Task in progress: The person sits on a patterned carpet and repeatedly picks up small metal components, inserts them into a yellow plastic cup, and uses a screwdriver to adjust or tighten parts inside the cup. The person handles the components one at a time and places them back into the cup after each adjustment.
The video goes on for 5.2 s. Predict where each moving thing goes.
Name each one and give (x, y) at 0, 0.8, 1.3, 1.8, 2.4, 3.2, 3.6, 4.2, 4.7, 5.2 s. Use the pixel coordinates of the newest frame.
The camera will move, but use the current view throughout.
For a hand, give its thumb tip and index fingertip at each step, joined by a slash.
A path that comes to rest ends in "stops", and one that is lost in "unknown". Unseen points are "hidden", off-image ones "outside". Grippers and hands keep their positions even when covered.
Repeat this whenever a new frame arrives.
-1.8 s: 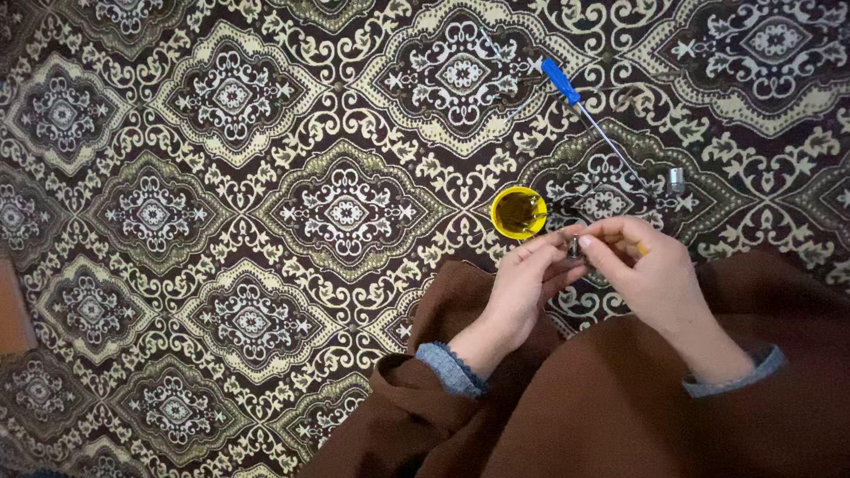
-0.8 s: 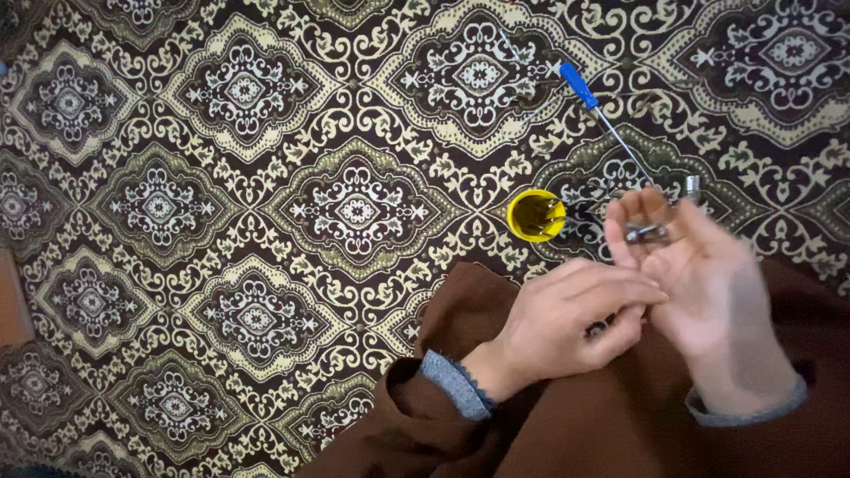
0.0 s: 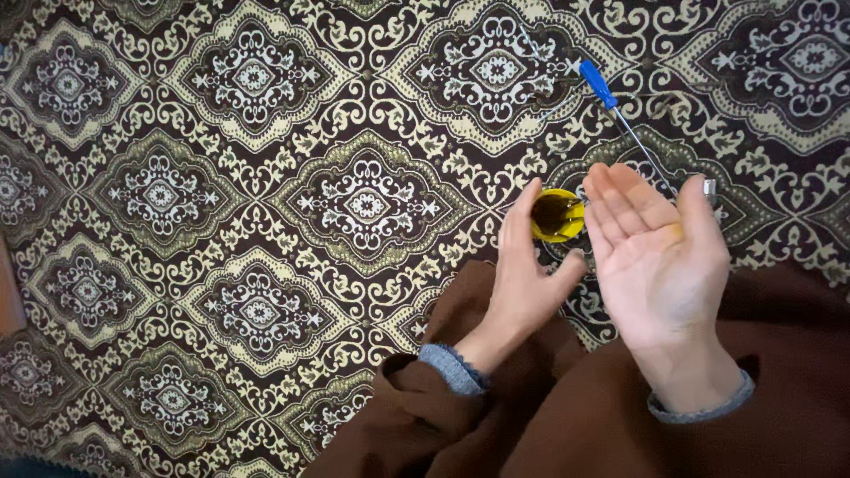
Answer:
yellow plastic cup: (558, 215) (534, 183) (548, 193) stops
left hand: (574, 253)/(533, 184) (596, 240)/(600, 187) (613, 256)/(620, 234) (618, 247)/(627, 231) (592, 247)/(603, 237) (560, 247)/(572, 241) (566, 238)/(576, 233) (569, 238)/(586, 241) (555, 228)/(586, 235) (550, 228)/(582, 236)
right hand: (709, 177)/(610, 168) (614, 213)/(616, 187) (614, 213)/(613, 202) (644, 233)/(653, 222) (620, 246)/(640, 245) (593, 226)/(599, 217) (576, 250)/(567, 252) (621, 215)/(633, 199) (610, 219)/(614, 214) (585, 257)/(590, 243)

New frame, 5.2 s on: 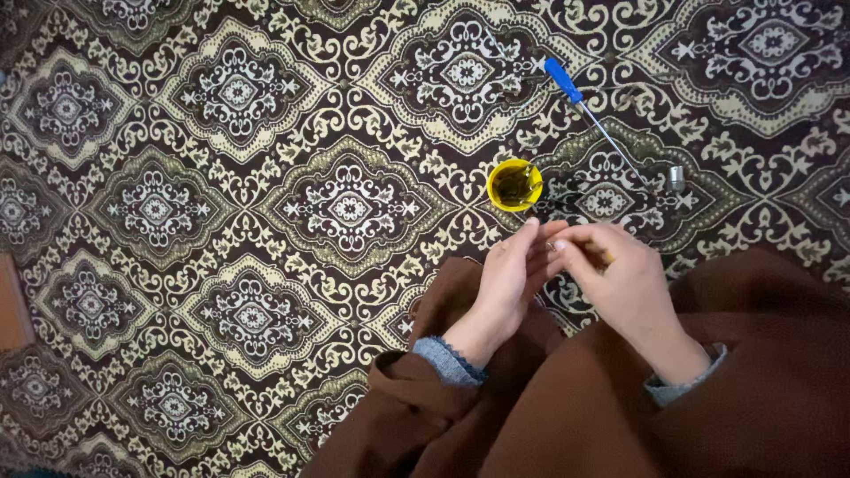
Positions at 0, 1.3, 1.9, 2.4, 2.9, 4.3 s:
left hand: (530, 222)/(562, 227) (530, 228)/(556, 228) (531, 224)/(555, 228) (538, 234)/(560, 232) (545, 236)/(556, 223) (528, 225)/(560, 231)
right hand: (564, 248)/(568, 234) (578, 216)/(585, 209) (559, 244)/(558, 232) (580, 204)/(585, 183) (578, 217)/(578, 208) (578, 211)/(582, 203)

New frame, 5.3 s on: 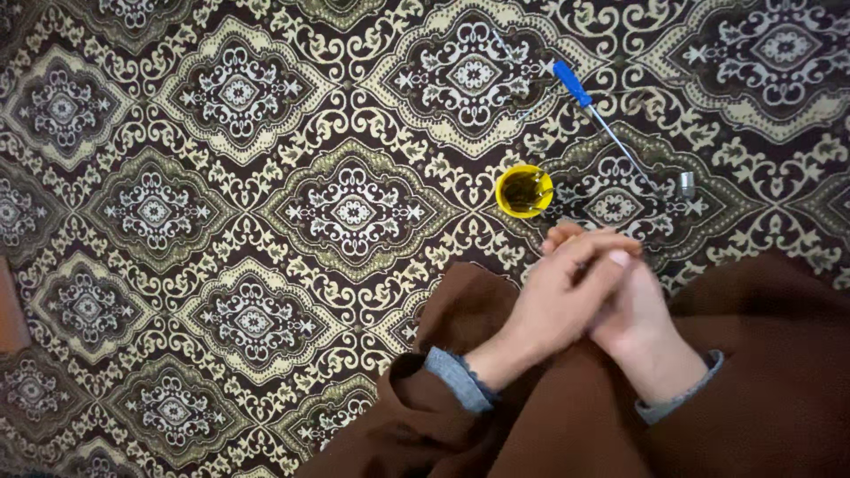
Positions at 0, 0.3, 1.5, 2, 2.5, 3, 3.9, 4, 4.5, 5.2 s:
wide silver socket: (687, 183) (687, 183) (687, 183) (687, 183) (687, 183) (687, 183) (678, 177) (656, 197) (653, 240) (595, 235)
bunch of tiny screws and nuts: (593, 231) (609, 224) (608, 215) hidden hidden hidden hidden hidden hidden hidden
left hand: (613, 260)/(625, 245) (530, 216)/(536, 197) (576, 231)/(592, 216) (597, 238)/(615, 236) (604, 239)/(616, 225) (579, 234)/(591, 238) (632, 227)/(648, 222) (627, 228)/(640, 225) (620, 234)/(636, 237) (584, 229)/(603, 227)
right hand: (604, 233)/(567, 234) (637, 186)/(607, 186) (652, 191)/(629, 189) (648, 151)/(648, 148) (635, 222)/(643, 212) (626, 244)/(628, 229) (698, 185)/(695, 176) (686, 196)/(664, 190) (672, 210)/(658, 213) (638, 206)/(621, 212)

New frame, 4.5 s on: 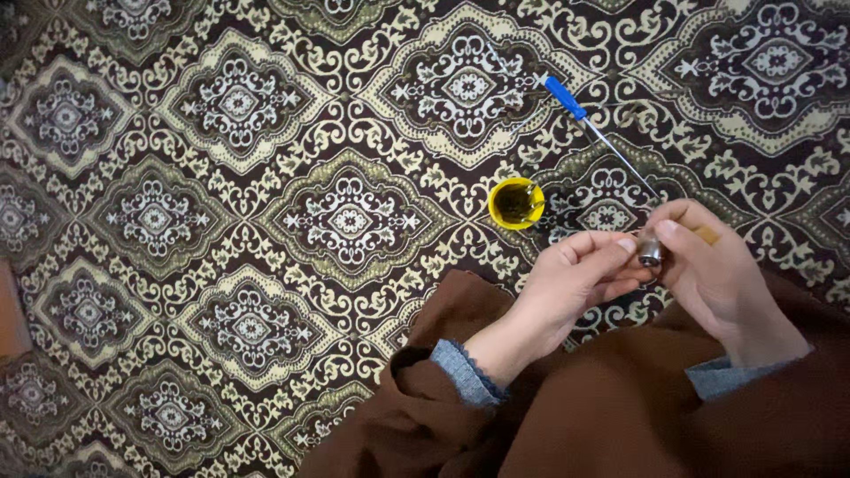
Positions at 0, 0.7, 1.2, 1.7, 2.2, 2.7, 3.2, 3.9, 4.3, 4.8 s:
wide silver socket: (649, 250) (592, 245) (523, 194) hidden hidden hidden hidden hidden hidden hidden
left hand: (617, 244)/(634, 247) (583, 239)/(601, 237) (507, 191)/(508, 192) (471, 180)/(509, 170) (472, 179)/(520, 168) (526, 185)/(568, 169) (589, 211)/(625, 225) (602, 226)/(634, 238) (598, 236)/(628, 247) (609, 256)/(612, 253)
right hand: (668, 220)/(655, 223) (635, 217)/(618, 223) (652, 208)/(630, 215) (649, 207)/(626, 212) (646, 207)/(621, 211) (641, 207)/(631, 217) (675, 162)/(659, 168) (644, 144)/(647, 141) (681, 169)/(670, 169) (637, 242)/(629, 230)

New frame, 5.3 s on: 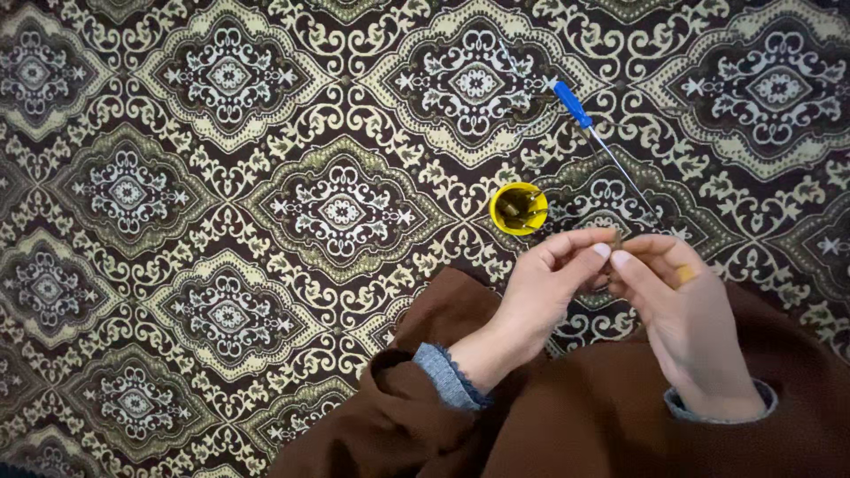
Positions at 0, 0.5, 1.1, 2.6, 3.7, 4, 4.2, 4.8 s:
blue-handled screwdriver: (598, 138) (598, 138) (639, 127) (674, 127) stops
left hand: (598, 250)/(612, 235) (577, 234)/(604, 238) (565, 229)/(589, 247) (577, 231)/(605, 222) (585, 238)/(608, 226) (574, 227)/(613, 238) (570, 224)/(610, 236) (567, 220)/(613, 227)
right hand: (624, 257)/(622, 246) (641, 227)/(636, 223) (644, 197)/(654, 199) (608, 268)/(612, 252) (634, 195)/(640, 180) (629, 149)/(624, 128) (620, 132)/(623, 127) (618, 265)/(614, 237)

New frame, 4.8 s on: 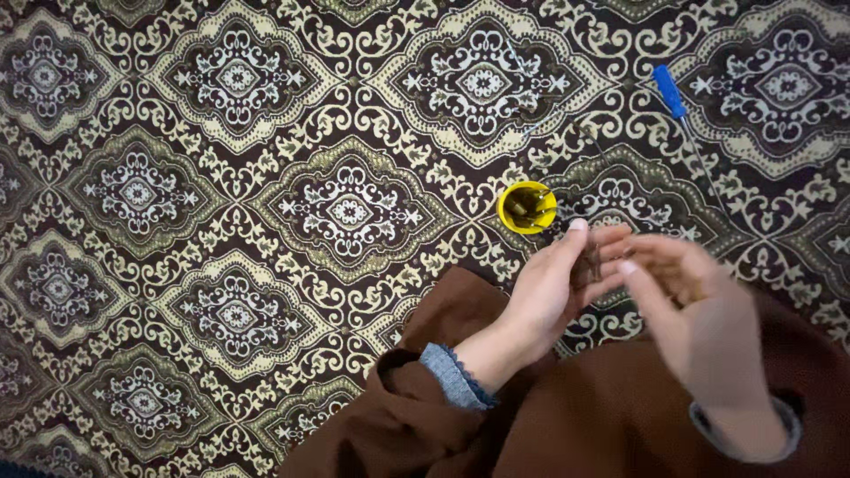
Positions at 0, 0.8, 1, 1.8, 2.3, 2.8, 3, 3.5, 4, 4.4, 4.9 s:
yellow plastic cup: (527, 207) (527, 207) (527, 207) (591, 250) (599, 250) (569, 205) (569, 200) (565, 201) (569, 207) (572, 212) (564, 204)
bunch of long screws and bits: (590, 263) (624, 220) (615, 216) (600, 252) hidden hidden hidden hidden hidden hidden hidden
silver drill bit: hidden hidden hidden hidden hidden hidden hidden (600, 138) (608, 150) (614, 161) (623, 174)
thin dark metal bit: hidden (596, 143) (596, 143) (596, 143) (596, 143) (596, 143) (596, 143) (596, 143) (596, 143) (587, 127) (627, 114)
left hand: (576, 222)/(623, 229) (547, 212)/(552, 183) (561, 253)/(502, 149) (604, 280)/(602, 214) (608, 284)/(604, 215) (591, 253)/(569, 172) (588, 232)/(569, 170) (567, 218)/(558, 175) (540, 210)/(538, 185) (537, 206)/(541, 184) (535, 201)/(538, 184)
right hand: (628, 268)/(624, 240) (677, 198)/(636, 196) (693, 186)/(625, 183) (712, 256)/(639, 266) (677, 221)/(628, 236) (565, 119)/(561, 113) (548, 127)/(549, 121) (603, 140)/(601, 135) (619, 160)/(627, 161) (594, 143)/(602, 147) (628, 141)/(623, 136)

